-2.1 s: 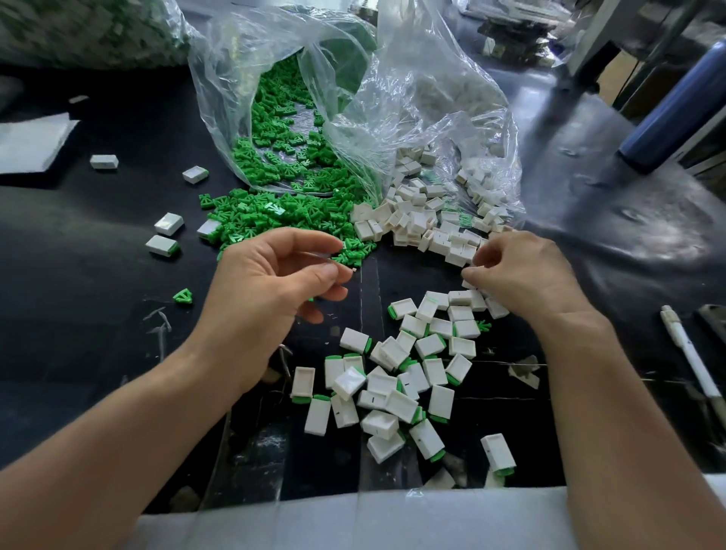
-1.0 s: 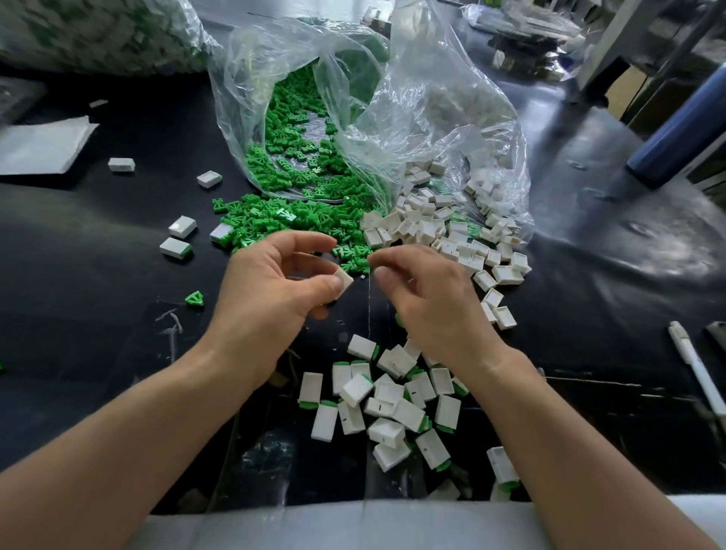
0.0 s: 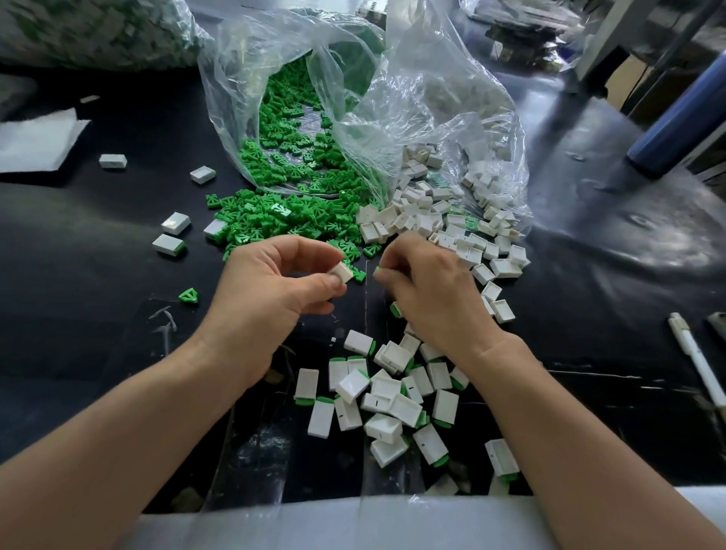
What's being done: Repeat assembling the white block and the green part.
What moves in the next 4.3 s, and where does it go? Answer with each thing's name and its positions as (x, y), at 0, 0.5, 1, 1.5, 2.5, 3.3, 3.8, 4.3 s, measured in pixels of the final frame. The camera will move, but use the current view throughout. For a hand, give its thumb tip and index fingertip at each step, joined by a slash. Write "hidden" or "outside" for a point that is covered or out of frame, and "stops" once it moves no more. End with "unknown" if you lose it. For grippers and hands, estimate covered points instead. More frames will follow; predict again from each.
white plastic block: (341, 272) (347, 276) (350, 284) (351, 277) (352, 297) (361, 279) (366, 285) (363, 286)
green plastic clip: (365, 275) (359, 275) (361, 280) (360, 274) (360, 293) (372, 276) (370, 275) (366, 274)
left hand: (348, 280)/(349, 260) (357, 284)/(351, 255) (359, 290)/(354, 257) (359, 282)/(355, 249) (365, 307)/(365, 258) (367, 289)/(368, 244) (370, 286)/(372, 234) (375, 288)/(370, 235)
right hand: (371, 267)/(379, 268) (358, 274)/(351, 273) (361, 276)/(352, 272) (358, 269)/(358, 296) (361, 288)/(374, 309) (378, 239)/(324, 311) (373, 247)/(329, 304) (368, 247)/(345, 304)

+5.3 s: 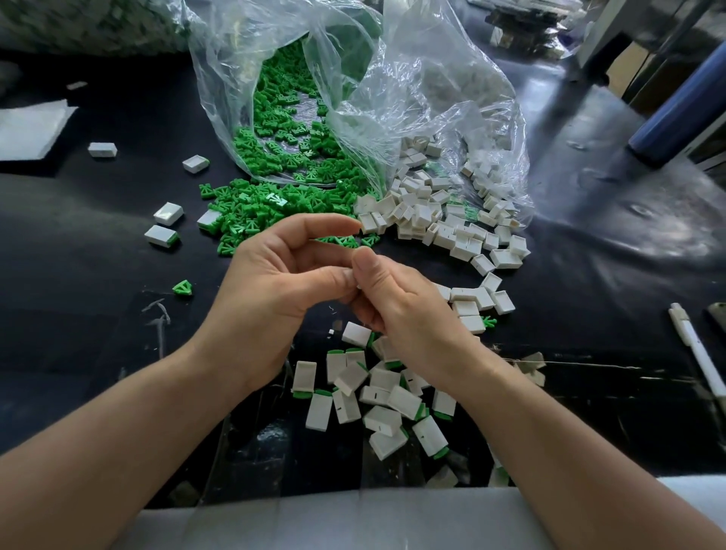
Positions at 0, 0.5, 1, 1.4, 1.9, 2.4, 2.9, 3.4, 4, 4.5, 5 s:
white plastic block: hidden hidden (359, 278) (392, 365) stops
green plastic clip: hidden hidden (365, 264) (394, 384) stops
white plastic block: hidden hidden hidden (440, 292) (448, 285) (380, 253) (318, 245) (319, 244) (333, 255) (342, 262) (351, 270)
green plastic clip: hidden hidden hidden hidden (354, 266) (354, 266) (354, 266) (354, 266) (373, 246) (373, 257) (362, 265)
left hand: (378, 289)/(369, 234) (356, 287)/(361, 233) (358, 269)/(358, 222) (380, 285)/(381, 252) (341, 258)/(346, 238) (358, 279)/(359, 232) (324, 244)/(322, 223) (321, 247)/(325, 229) (344, 265)/(339, 243) (352, 270)/(350, 253) (363, 280)/(359, 246)
right hand: (357, 246)/(336, 301) (354, 244)/(317, 271) (379, 225)/(350, 305) (442, 262)/(436, 266) (446, 265)/(435, 272) (382, 235)/(375, 238) (365, 249)/(349, 213) (365, 255)/(358, 240) (371, 253)/(364, 233) (369, 246)/(373, 243) (360, 257)/(363, 254)

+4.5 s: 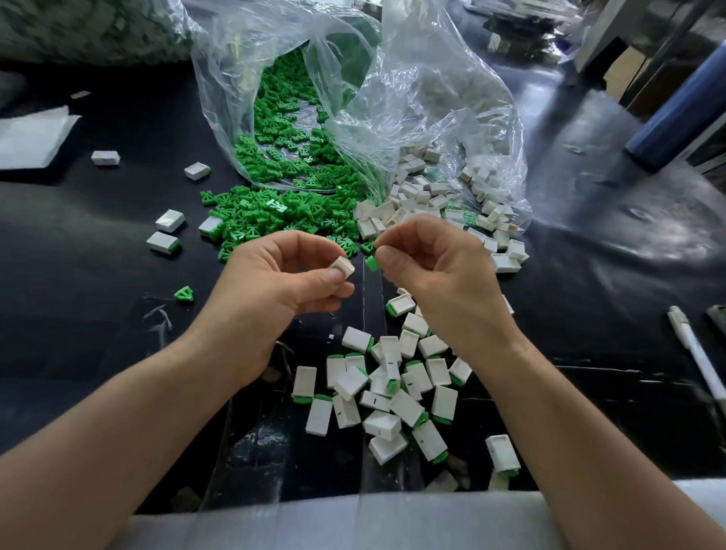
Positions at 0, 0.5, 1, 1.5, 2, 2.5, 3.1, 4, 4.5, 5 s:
white plastic block: (341, 268) (351, 276) (351, 281) (345, 309) (343, 326) (352, 281) (355, 280) (358, 279) (353, 293) hidden
green plastic clip: (372, 263) (361, 272) (358, 277) (353, 309) (358, 295) (364, 275) (366, 277) (359, 271) hidden hidden
left hand: (352, 276)/(350, 259) (362, 286)/(358, 252) (364, 290)/(359, 255) (355, 318)/(368, 259) (348, 334)/(382, 268) (356, 292)/(359, 233) (367, 294)/(366, 229) (367, 282)/(368, 225) (355, 286)/(373, 235) (348, 287)/(363, 224)
right hand: (368, 251)/(372, 249) (360, 263)/(362, 260) (356, 273)/(365, 302) (352, 305)/(371, 319) (348, 326)/(361, 331) (376, 242)/(333, 310) (368, 253)/(343, 306) (362, 250)/(344, 301) (349, 255)/(331, 313) (343, 260)/(310, 281)

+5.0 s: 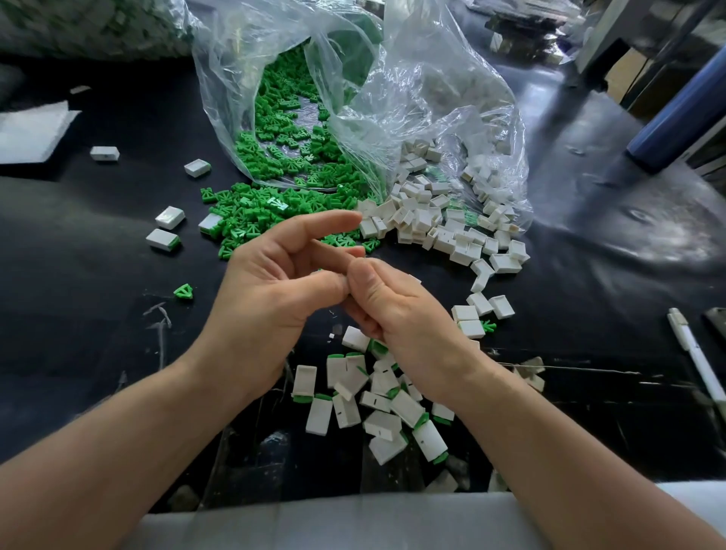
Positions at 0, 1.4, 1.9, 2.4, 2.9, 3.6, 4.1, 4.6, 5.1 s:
white plastic block: hidden hidden (352, 272) (351, 282) (350, 292) (350, 298) (373, 357) stops
green plastic clip: hidden hidden (356, 256) (356, 273) (352, 283) (359, 293) (386, 349) stops
white plastic block: hidden hidden hidden hidden hidden hidden (408, 288) (379, 262) (308, 259)
left hand: (349, 286)/(365, 223) (349, 283)/(360, 223) (351, 265)/(350, 215) (365, 287)/(356, 228) (361, 299)/(357, 237) (360, 308)/(354, 249) (365, 304)/(370, 275) (353, 295)/(349, 244) (327, 267)/(319, 229)
right hand: (344, 258)/(311, 279) (342, 253)/(306, 263) (378, 223)/(358, 292) (351, 267)/(352, 274) (346, 279)/(343, 281) (371, 260)/(373, 271) (401, 268)/(395, 257) (377, 259)/(388, 253) (361, 266)/(347, 243)

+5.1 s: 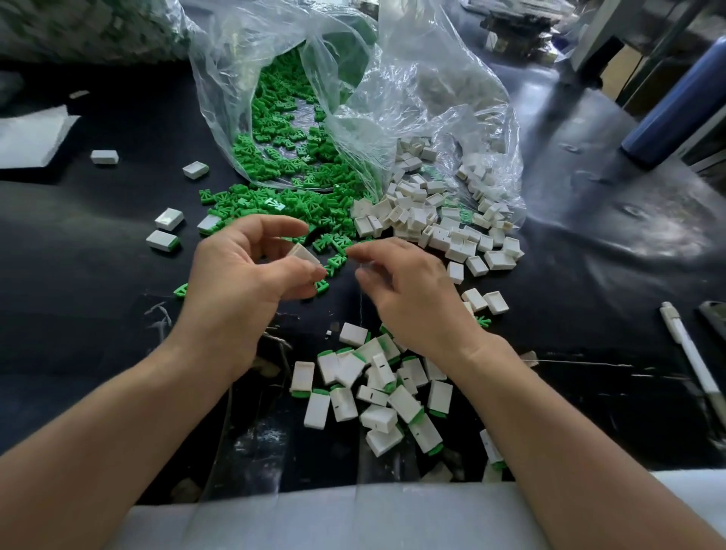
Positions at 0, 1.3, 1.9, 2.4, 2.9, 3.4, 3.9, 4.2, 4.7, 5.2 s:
white plastic block: (304, 257) (332, 271) (340, 277) (342, 277) (339, 278) (338, 303) (346, 275) (351, 278) (355, 283) hidden
green plastic clip: hidden (360, 261) (350, 272) (350, 271) (348, 275) (353, 274) (359, 272) (359, 276) (356, 275) hidden
left hand: (324, 266)/(315, 228) (346, 277)/(352, 261) (349, 283)/(349, 253) (355, 286)/(354, 245) (354, 288)/(350, 247) (351, 316)/(360, 253) (356, 292)/(356, 229) (358, 292)/(361, 231) (364, 285)/(362, 233) (352, 281)/(363, 234)
right hand: (357, 264)/(343, 241) (362, 255)/(354, 243) (349, 271)/(337, 259) (347, 262)/(346, 265) (346, 268)/(352, 293) (343, 294)/(358, 310) (370, 241)/(341, 305) (354, 243)/(331, 309) (353, 242)/(333, 304) (339, 248)/(338, 294)

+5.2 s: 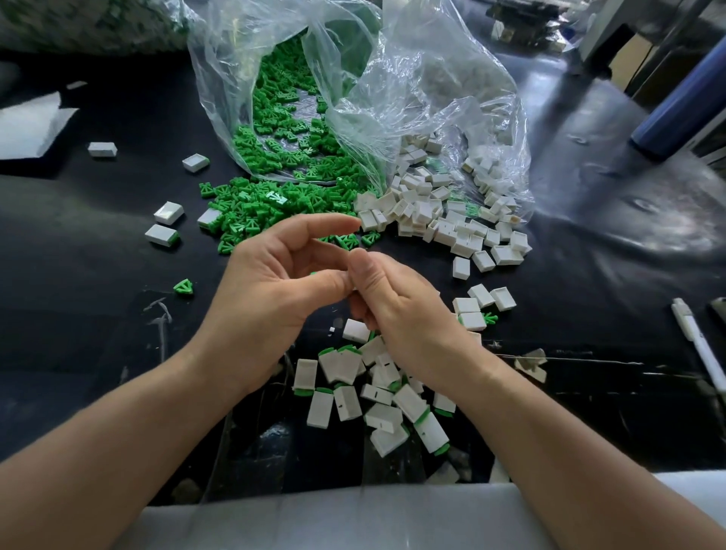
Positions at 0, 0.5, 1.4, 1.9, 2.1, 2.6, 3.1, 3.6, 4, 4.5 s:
white plastic block: hidden hidden hidden (351, 285) (359, 277) (355, 281) (356, 280) (358, 278) (348, 270) (346, 294)
green plastic clip: hidden hidden hidden hidden (357, 265) (358, 264) (358, 263) (358, 262) (352, 260) (354, 288)
left hand: (358, 278)/(369, 228) (355, 281)/(371, 228) (355, 282)/(366, 221) (357, 280)/(367, 215) (376, 270)/(365, 207) (361, 278)/(364, 202) (350, 284)/(364, 214) (373, 278)/(358, 208) (359, 277)/(349, 211) (360, 301)/(359, 226)
right hand: (344, 243)/(343, 291) (342, 245)/(342, 293) (342, 240)/(311, 270) (345, 241)/(344, 295) (356, 231)/(337, 303) (346, 241)/(320, 298) (342, 245)/(317, 279) (360, 218)/(339, 314) (353, 257)/(350, 257) (394, 236)/(395, 249)

